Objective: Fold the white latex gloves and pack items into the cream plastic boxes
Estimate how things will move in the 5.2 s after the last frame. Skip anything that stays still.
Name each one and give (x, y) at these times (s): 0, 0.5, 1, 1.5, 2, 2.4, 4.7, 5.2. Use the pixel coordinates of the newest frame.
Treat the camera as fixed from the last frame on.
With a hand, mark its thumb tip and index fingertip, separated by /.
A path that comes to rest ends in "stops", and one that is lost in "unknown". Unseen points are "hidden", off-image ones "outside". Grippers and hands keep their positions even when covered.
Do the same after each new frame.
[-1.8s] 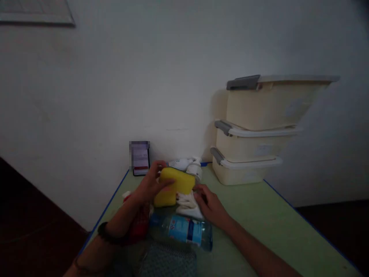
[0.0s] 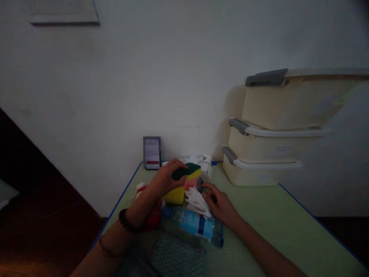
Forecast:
yellow and green sponge: (186, 172) (185, 171) (187, 186) (187, 184) (186, 185) (180, 188) stops
cream plastic box: (297, 102) (297, 102) (297, 102) (297, 102) (297, 102) (297, 102) (211, 143) (200, 158)
white box lid with grey handle: (304, 73) (304, 73) (304, 73) (304, 73) (304, 73) (304, 73) (208, 100) (198, 122)
left hand: (183, 177)/(187, 170) (187, 181)/(187, 171) (181, 171)/(182, 173) (183, 176)/(182, 179) (183, 176)/(182, 179) (183, 172)/(186, 171) (134, 123)/(164, 112) (135, 133)/(153, 126)
right hand: (203, 195)/(200, 188) (203, 195)/(200, 188) (203, 194)/(200, 188) (203, 195)/(199, 188) (203, 196)/(199, 190) (215, 180)/(212, 182) (314, 94)/(271, 87) (267, 130)/(247, 131)

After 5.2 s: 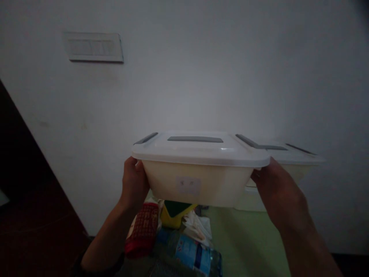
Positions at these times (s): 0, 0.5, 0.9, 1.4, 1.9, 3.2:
cream plastic box: (199, 181) (204, 198) (211, 216) (201, 219) (196, 228) (194, 234)
white box lid with grey handle: (199, 146) (205, 158) (211, 175) (200, 184) (198, 192) (198, 196)
right hand: (260, 160)/(243, 158) (271, 153)/(240, 150) (266, 162)/(247, 184) (229, 176)/(232, 186) (228, 182)/(230, 198) (231, 189)/(229, 192)

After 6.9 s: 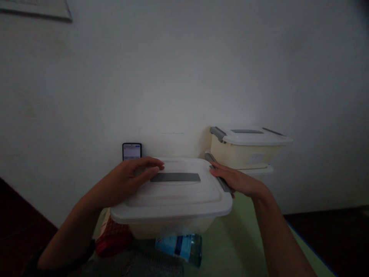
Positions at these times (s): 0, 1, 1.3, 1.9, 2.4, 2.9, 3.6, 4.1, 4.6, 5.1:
left hand: (158, 169)/(164, 169) (158, 170)/(163, 169) (157, 169)/(163, 169) (158, 170)/(163, 169) (158, 170)/(163, 170) (154, 168)/(160, 169) (149, 163)/(160, 170) (136, 167)/(145, 168) (143, 168)/(144, 164) (143, 162)/(147, 167)
right hand: (210, 168)/(204, 165) (211, 169)/(204, 164) (211, 168)/(203, 165) (211, 167)/(208, 166) (196, 176)/(194, 169) (211, 171)/(202, 163) (185, 185)/(181, 171) stops

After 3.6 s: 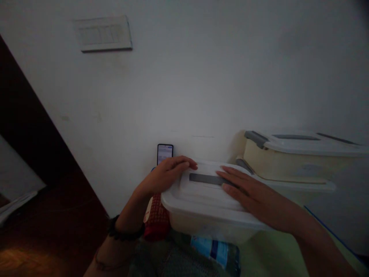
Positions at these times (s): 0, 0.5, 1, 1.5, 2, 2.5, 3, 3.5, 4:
left hand: (189, 163)/(197, 170) (177, 165)/(181, 166) (182, 166)/(180, 163) (183, 161)/(182, 166) (180, 166)/(179, 161) (176, 166)/(178, 162) (181, 164)/(179, 163) (178, 164)/(180, 162) (173, 162)/(180, 161)

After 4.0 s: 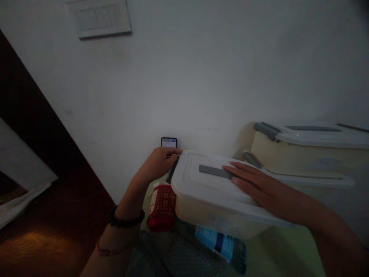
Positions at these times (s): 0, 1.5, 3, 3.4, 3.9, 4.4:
cream plastic box: (221, 218) (233, 227) stops
white box lid with grey handle: (220, 181) (220, 185) (226, 187) (230, 188) (231, 191) (238, 181)
left hand: (179, 155)/(185, 155) (200, 173)/(206, 165) (198, 173)/(208, 166) (202, 177)/(211, 166) (204, 176)/(210, 166) (199, 151)/(202, 145)

